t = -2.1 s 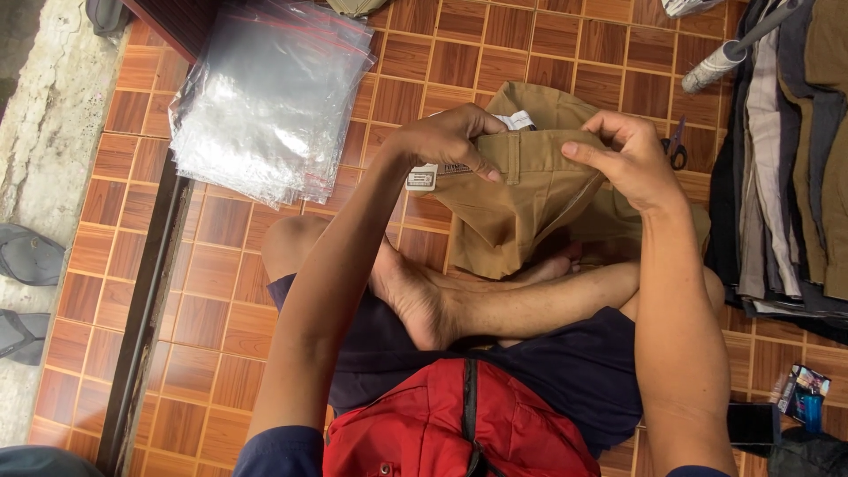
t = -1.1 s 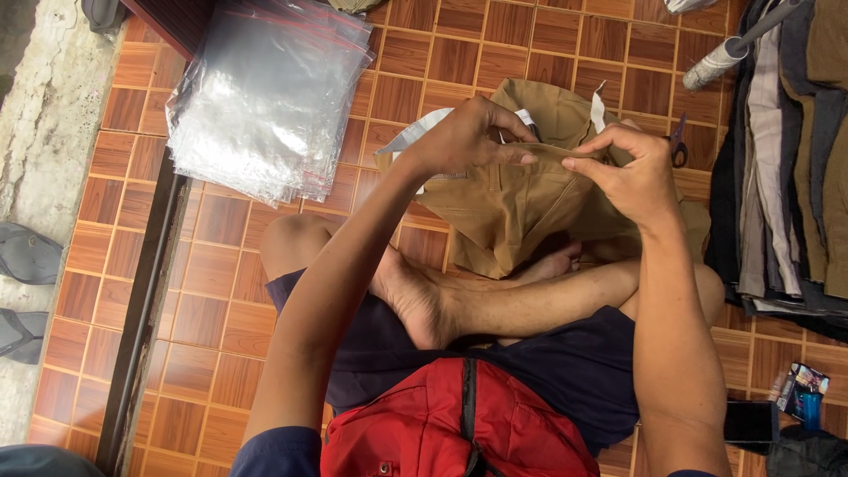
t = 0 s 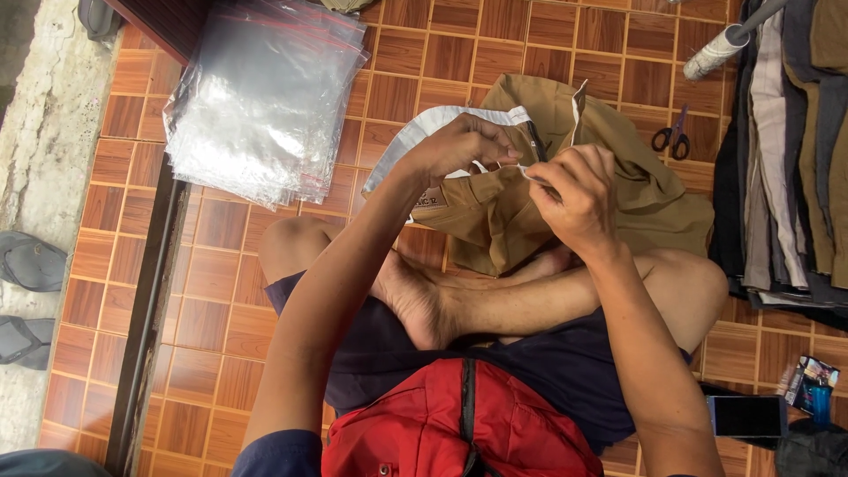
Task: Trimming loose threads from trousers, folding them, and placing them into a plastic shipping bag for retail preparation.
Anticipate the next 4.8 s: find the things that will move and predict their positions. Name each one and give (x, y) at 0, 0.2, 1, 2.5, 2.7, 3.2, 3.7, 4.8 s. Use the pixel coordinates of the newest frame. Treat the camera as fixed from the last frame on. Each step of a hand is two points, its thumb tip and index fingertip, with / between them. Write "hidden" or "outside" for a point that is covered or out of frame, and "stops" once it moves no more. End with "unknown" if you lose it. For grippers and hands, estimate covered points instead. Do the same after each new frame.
khaki trousers: (530, 199) (521, 200) (520, 200) (536, 181) (524, 192) (526, 190) (520, 192) (519, 194)
left hand: (516, 157)/(510, 158) (513, 159)/(508, 162) (505, 154)/(504, 154) (494, 178)/(490, 170) (506, 178)/(504, 176) (489, 181)/(484, 172) (499, 180)/(499, 175) (502, 160)/(496, 165)
right hand: (540, 166)/(531, 172) (538, 170)/(528, 181) (541, 161)/(533, 165) (530, 192)/(528, 208) (533, 176)/(537, 183) (544, 182)/(555, 183) (521, 178)/(532, 161) (510, 166)/(513, 162)

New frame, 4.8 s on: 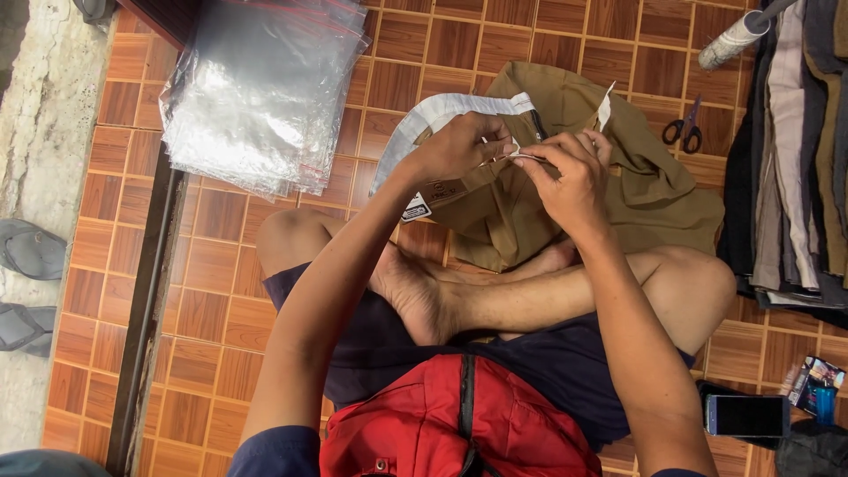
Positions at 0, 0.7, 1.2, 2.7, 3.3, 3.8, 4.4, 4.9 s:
khaki trousers: (527, 186) (530, 184) (555, 165) (530, 156) (540, 162) stops
black-handled scissors: (686, 127) (686, 127) hidden (578, 200) (578, 203) (574, 179) (570, 205) (562, 203)
left hand: (511, 150)/(504, 154) (511, 141)/(504, 146) (511, 149)/(503, 155) (510, 203)/(501, 208) (508, 198)/(504, 200) (514, 205)/(512, 198) (512, 197)/(505, 200) (510, 196)/(504, 197)
right hand: (518, 156)/(522, 152) (519, 156)/(527, 146) (685, 96)/(695, 91) (597, 229)/(627, 212) (596, 225)/(617, 207) (581, 212)/(616, 198) (596, 225)/(614, 207) (587, 235)/(617, 195)

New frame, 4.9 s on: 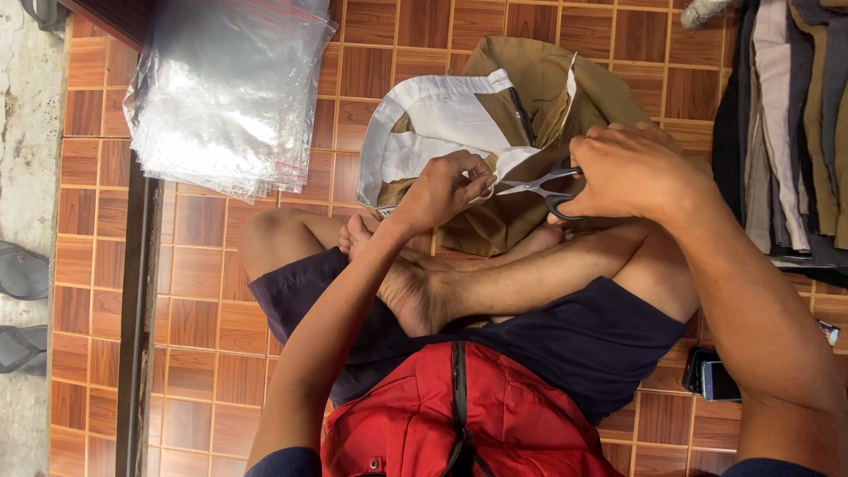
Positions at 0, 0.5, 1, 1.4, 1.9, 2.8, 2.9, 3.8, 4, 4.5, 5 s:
khaki trousers: (514, 143) (517, 143) (518, 142) (512, 146) (513, 162) (516, 154) (513, 157) (516, 155) (522, 148) (518, 150) (516, 156)
black-handled scissors: (541, 187) (535, 187) (526, 185) (553, 164) (591, 107) (617, 148) (627, 133) (643, 54) (706, 24) (693, 55) (674, 64)
left hand: (489, 183)/(484, 184) (486, 184)/(485, 186) (491, 184)/(491, 185) (464, 166)/(464, 169) (408, 153)/(371, 76) (455, 209)/(445, 196) (438, 197)/(428, 189) (413, 154)/(414, 110) (405, 148)/(409, 117) (413, 152)/(424, 111) (474, 161)/(445, 112)
right hand: (568, 216)/(595, 174) (563, 207)/(583, 176) (550, 202)/(570, 180) (554, 196)/(590, 170) (574, 131)/(593, 124) (564, 160)/(621, 132) (578, 151)/(629, 116) (586, 95)/(620, 50) (645, 57)/(692, 8) (639, 86)/(675, 47) (618, 101)/(655, 61)

